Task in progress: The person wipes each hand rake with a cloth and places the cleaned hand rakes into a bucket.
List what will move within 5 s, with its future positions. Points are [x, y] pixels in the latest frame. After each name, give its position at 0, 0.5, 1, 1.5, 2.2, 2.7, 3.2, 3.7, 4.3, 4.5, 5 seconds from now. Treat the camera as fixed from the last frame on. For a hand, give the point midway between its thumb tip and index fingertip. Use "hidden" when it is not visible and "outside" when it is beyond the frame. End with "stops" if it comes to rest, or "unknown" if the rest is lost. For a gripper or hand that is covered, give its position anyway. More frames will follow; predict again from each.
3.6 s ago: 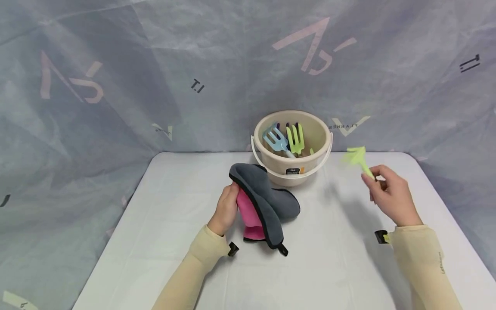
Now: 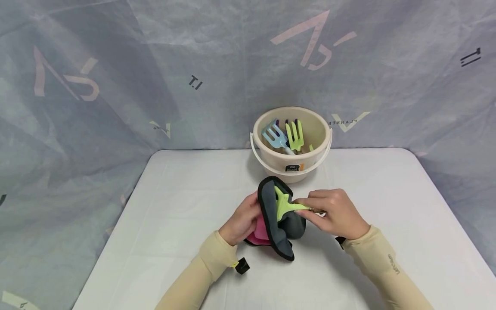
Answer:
light green hand rake with wooden handle: [298, 207] [295, 223] [295, 222] [301, 218] [296, 228] [294, 228] [295, 227] [300, 216] [304, 205] [302, 199] [304, 185]
pink and grey cloth: [275, 220] [277, 232] [275, 230] [264, 220] [276, 229] [271, 229] [270, 229] [264, 219] [279, 222] [277, 222] [277, 217]
left hand: [276, 199] [279, 222] [278, 219] [261, 192] [280, 225] [273, 214] [269, 215] [264, 189] [282, 197] [279, 197] [269, 184]
right hand: [295, 212] [292, 228] [295, 228] [302, 224] [293, 237] [294, 236] [295, 236] [300, 223] [306, 211] [304, 204] [305, 194]

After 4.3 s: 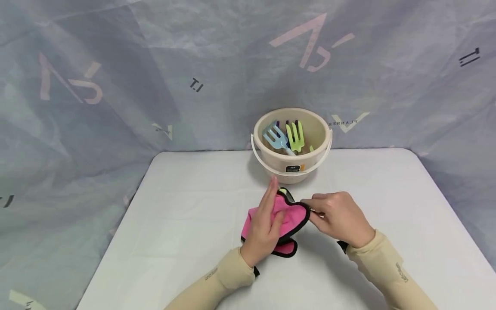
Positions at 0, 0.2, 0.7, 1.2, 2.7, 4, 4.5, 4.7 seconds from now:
light green hand rake with wooden handle: [304, 205] [302, 199] [304, 185] [302, 180] [280, 220] [293, 209] [293, 218] [296, 215]
pink and grey cloth: [279, 222] [277, 222] [278, 217] [278, 217] [283, 227] [282, 229] [281, 234] [283, 235]
left hand: [282, 197] [279, 197] [270, 184] [270, 188] [281, 197] [293, 216] [295, 232] [300, 224]
right hand: [306, 211] [304, 204] [305, 195] [301, 196] [297, 191] [307, 197] [308, 199] [312, 195]

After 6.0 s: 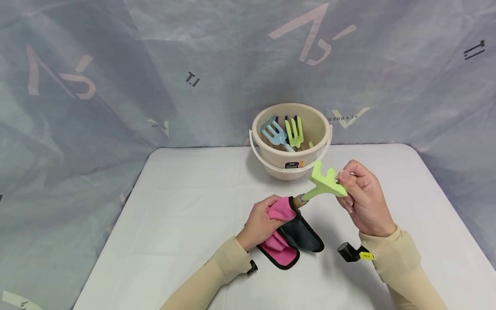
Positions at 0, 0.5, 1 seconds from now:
light green hand rake with wooden handle: [312, 193] [347, 182] [340, 180]
pink and grey cloth: [287, 232] [285, 232] [279, 225]
left hand: [292, 212] [290, 206] [275, 190]
right hand: [342, 179] [384, 168] [375, 164]

